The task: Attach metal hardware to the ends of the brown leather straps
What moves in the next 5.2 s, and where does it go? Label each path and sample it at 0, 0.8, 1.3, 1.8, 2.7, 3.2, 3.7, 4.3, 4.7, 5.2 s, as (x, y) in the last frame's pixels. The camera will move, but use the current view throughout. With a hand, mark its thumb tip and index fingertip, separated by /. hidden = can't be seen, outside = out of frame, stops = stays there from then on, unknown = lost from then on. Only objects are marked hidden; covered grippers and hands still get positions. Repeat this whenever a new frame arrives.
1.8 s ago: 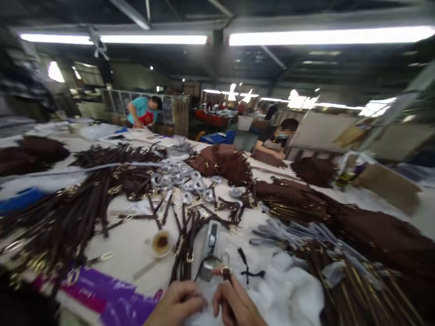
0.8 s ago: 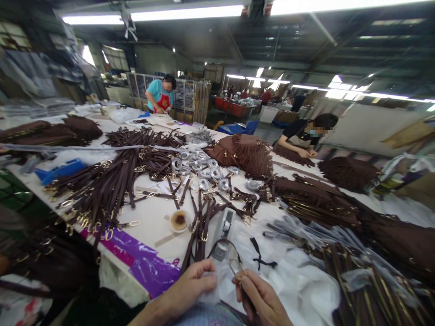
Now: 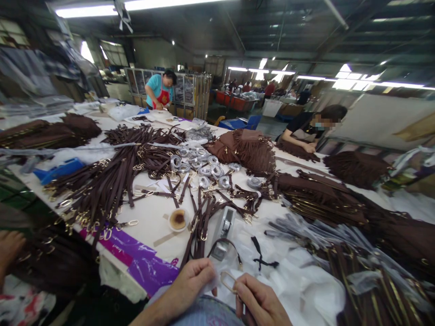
brown leather strap with gold clasp: (246, 312) (244, 301) (221, 280) (227, 290) (218, 294) (214, 286) (209, 294) (209, 288) (208, 298) (209, 296)
clear plastic sleeve: (215, 274) (218, 280) (196, 275) (190, 281) (183, 298) (187, 293) (198, 294) (192, 290) (187, 298) (186, 306)
left hand: (218, 271)/(212, 285) (219, 283)/(217, 281) (199, 266)/(194, 275) (193, 273)/(194, 276) (190, 282)/(195, 294) (187, 287)/(195, 282) (202, 286)/(202, 287) (198, 288)/(191, 300) (184, 307)/(180, 318) (171, 325)/(177, 323)
right hand: (237, 282)/(236, 308) (228, 282)/(233, 307) (225, 289)/(225, 294) (241, 293)/(241, 307) (230, 292)/(230, 307) (223, 282)/(225, 295) (214, 293)/(216, 299) (214, 286)/(221, 294) (212, 297)/(218, 307) (214, 293)/(221, 303)

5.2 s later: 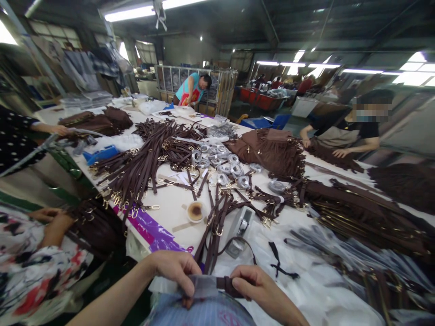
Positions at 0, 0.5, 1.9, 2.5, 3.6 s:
brown leather strap with gold clasp: (226, 284) (217, 284) (184, 288) (200, 267) (203, 220)
clear plastic sleeve: (205, 287) (208, 281) (170, 298) (193, 270) (166, 223)
left hand: (192, 300)/(194, 299) (209, 288)/(200, 291) (168, 304)/(170, 310) (194, 281)/(190, 282) (171, 223)/(161, 237)
right hand: (231, 283)/(236, 295) (219, 281)/(223, 289) (188, 284)/(202, 286) (202, 267)/(212, 272) (218, 216)/(237, 230)

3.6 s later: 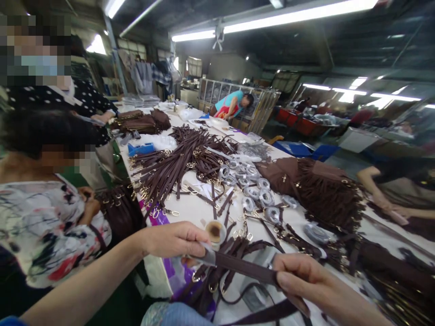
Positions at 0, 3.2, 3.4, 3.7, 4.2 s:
brown leather strap with gold clasp: (250, 269) (249, 172) (214, 202) (171, 243) (209, 208)
clear plastic sleeve: (206, 254) (79, 278) (115, 266) (139, 266) (131, 253)
left hand: (214, 260)/(197, 270) (124, 208)/(142, 233) (157, 217)/(175, 240) (178, 227)/(180, 248) (160, 221)/(166, 248)

